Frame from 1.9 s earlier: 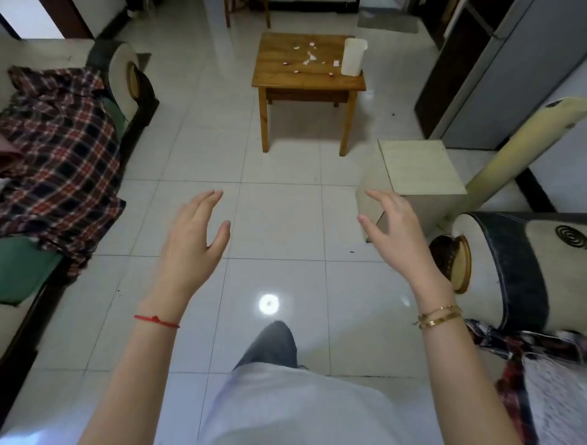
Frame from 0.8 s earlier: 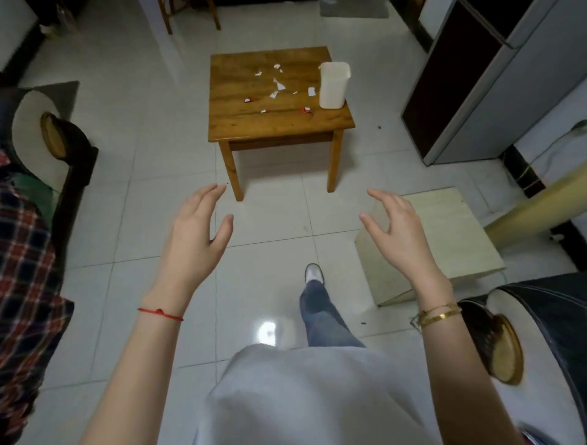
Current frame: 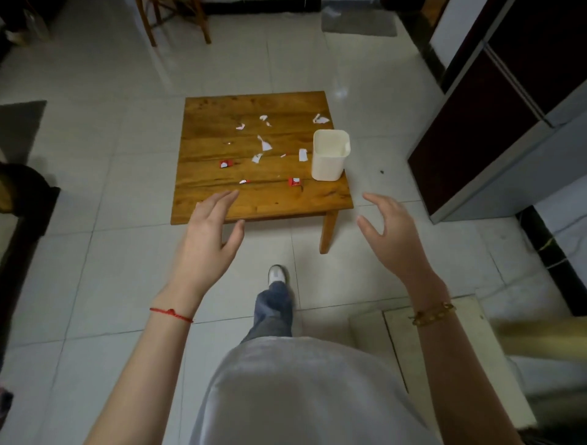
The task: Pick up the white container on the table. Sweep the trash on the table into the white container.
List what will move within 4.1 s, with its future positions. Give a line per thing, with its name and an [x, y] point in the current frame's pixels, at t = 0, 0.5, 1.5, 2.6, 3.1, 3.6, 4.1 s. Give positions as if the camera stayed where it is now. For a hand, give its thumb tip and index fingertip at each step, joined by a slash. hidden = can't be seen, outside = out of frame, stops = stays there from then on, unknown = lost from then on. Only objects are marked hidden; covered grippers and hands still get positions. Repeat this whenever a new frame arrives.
white plastic container: [330, 154] [330, 154] [330, 153] [274, 197] [271, 227] [270, 237] [261, 238]
small red candy wrapper: [294, 182] [294, 182] [294, 182] [294, 182] [294, 182] [287, 182] [263, 221]
left hand: [242, 222]/[236, 193] [264, 120]/[262, 102] [318, 149]/[316, 147] [254, 194]/[251, 193] [250, 224]/[248, 222] [252, 233]/[251, 232] [250, 233]/[246, 233]
right hand: [359, 217]/[365, 195] [346, 127]/[352, 118] [347, 143]/[351, 139] [303, 167]/[306, 160] [286, 177]/[289, 169] [277, 190]/[279, 182] [263, 211]/[258, 208]

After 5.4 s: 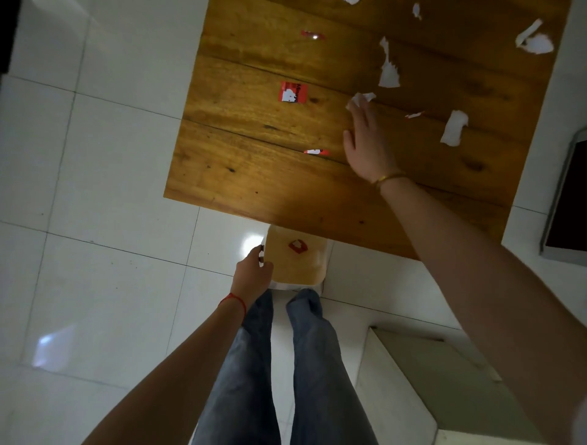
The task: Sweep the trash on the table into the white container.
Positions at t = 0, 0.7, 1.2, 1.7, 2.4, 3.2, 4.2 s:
white plastic container: [295, 259] [274, 258] [268, 250] [261, 254] [282, 282] [580, 407] outside
small red candy wrapper: [298, 246] [283, 241] [273, 237] [270, 242] [292, 272] [567, 388] outside
square red candy wrapper: [293, 93] [293, 93] [289, 92] [273, 208] [267, 271] [530, 371] outside
torn white paper scrap: [360, 99] [286, 212] [278, 222] [272, 229] hidden hidden hidden
left hand: [268, 259]/[264, 245] [252, 253]/[251, 240] [242, 242]/[241, 232] [241, 250]/[240, 238] [240, 286]/[242, 261] [535, 395]/[520, 362] outside
right hand: [348, 130]/[353, 102] [286, 243]/[273, 221] [285, 124]/[287, 94] [270, 241]/[270, 214] [335, 308]/[344, 281] outside outside

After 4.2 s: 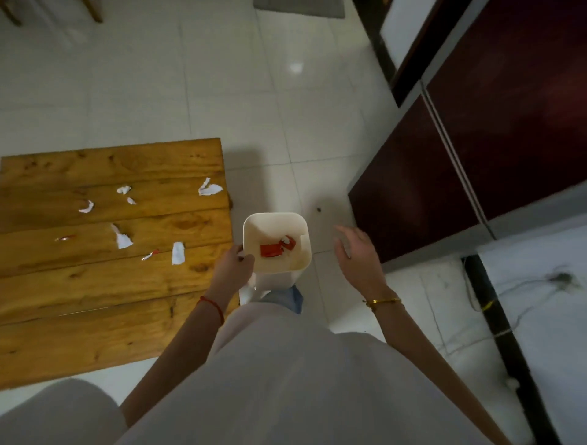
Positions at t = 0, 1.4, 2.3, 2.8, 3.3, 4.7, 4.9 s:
white plastic container: [277, 246] [263, 200] [252, 219] [248, 229] [247, 232] [246, 214] [238, 201]
small red candy wrapper: [288, 242] [259, 196] [247, 217] [241, 227] [238, 230] [239, 210] [232, 196]
square red candy wrapper: [271, 250] [262, 203] [248, 217] hidden hidden hidden hidden
left hand: [248, 257]/[251, 253] [268, 214]/[261, 220] [258, 228]/[251, 234] [255, 241]/[250, 250] [253, 244]/[248, 253] [254, 227]/[247, 238] [247, 217]/[236, 227]
right hand: [339, 240]/[338, 229] [225, 170]/[210, 171] [244, 206]/[232, 215] [201, 239]/[182, 247] [215, 229]/[199, 238] [240, 185]/[223, 186] [239, 163]/[221, 161]

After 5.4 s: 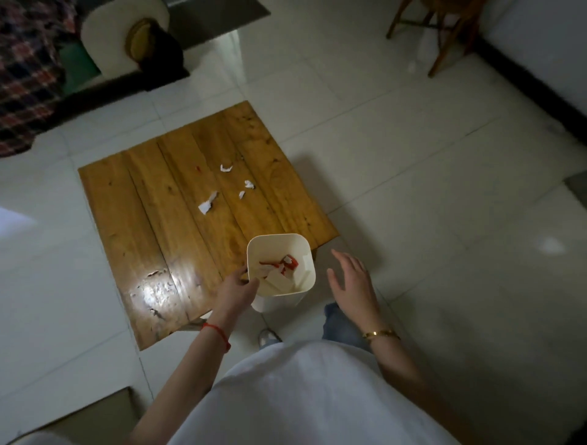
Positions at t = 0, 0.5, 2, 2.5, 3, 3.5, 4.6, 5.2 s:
white plastic container: [281, 266] [388, 200] [317, 84] [307, 102] [309, 138] [302, 157] stops
small red candy wrapper: [289, 262] [399, 197] [317, 78] [303, 98] [303, 137] [295, 158] [288, 153] [290, 157]
left hand: [256, 279]/[254, 267] [367, 207]/[362, 202] [319, 93]/[306, 100] [319, 107]/[313, 123] [324, 141]/[319, 153] [315, 162]/[309, 171] stops
right hand: [330, 268]/[333, 250] [447, 199]/[446, 185] [315, 40]/[303, 40] [283, 61]/[271, 65] [260, 131]/[248, 138] [260, 173]/[247, 182] [274, 157]/[260, 167] [245, 167]/[230, 174]

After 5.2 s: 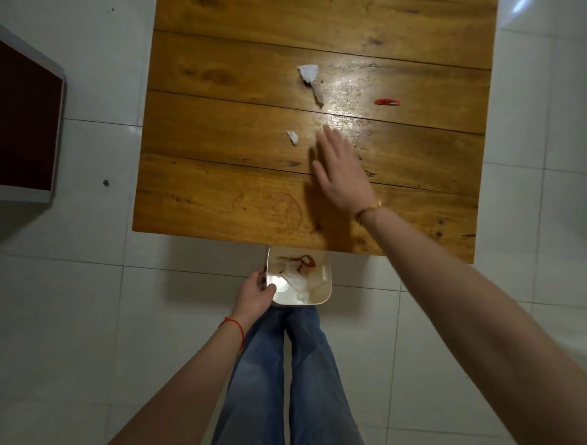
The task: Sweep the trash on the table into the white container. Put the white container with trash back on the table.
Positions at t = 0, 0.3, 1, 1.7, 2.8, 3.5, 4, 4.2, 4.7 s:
white plastic container: [299, 277] [297, 276] [298, 277] [315, 277] [298, 291] [305, 238] [287, 62] [281, 38] [282, 45]
small red candy wrapper: [307, 261] [304, 258] [315, 258] [325, 258] [312, 280] [328, 228] [310, 50] [304, 25] [306, 26]
tiny white paper scrap: [293, 138] [293, 138] [278, 263] hidden hidden hidden hidden hidden hidden
white tissue piece with a tail: [309, 74] [308, 72] [307, 104] [307, 104] hidden hidden hidden hidden hidden
shiny red wrapper strip: [387, 102] [387, 102] [387, 102] [367, 100] [290, 290] [296, 239] [278, 70] [276, 47] [279, 46]
left hand: [272, 288]/[270, 270] [270, 288]/[270, 270] [278, 288]/[274, 272] [290, 286]/[286, 267] [275, 311]/[273, 291] [262, 259]/[255, 230] [243, 72]/[241, 54] [240, 49]/[237, 34] [244, 59]/[238, 41]
right hand: [314, 160]/[320, 131] [299, 116]/[306, 90] [297, 296]/[281, 271] [363, 117]/[377, 93] [319, 295]/[318, 265] [346, 251]/[335, 251] [326, 74]/[316, 83] [317, 47]/[305, 53] [316, 52]/[309, 60]

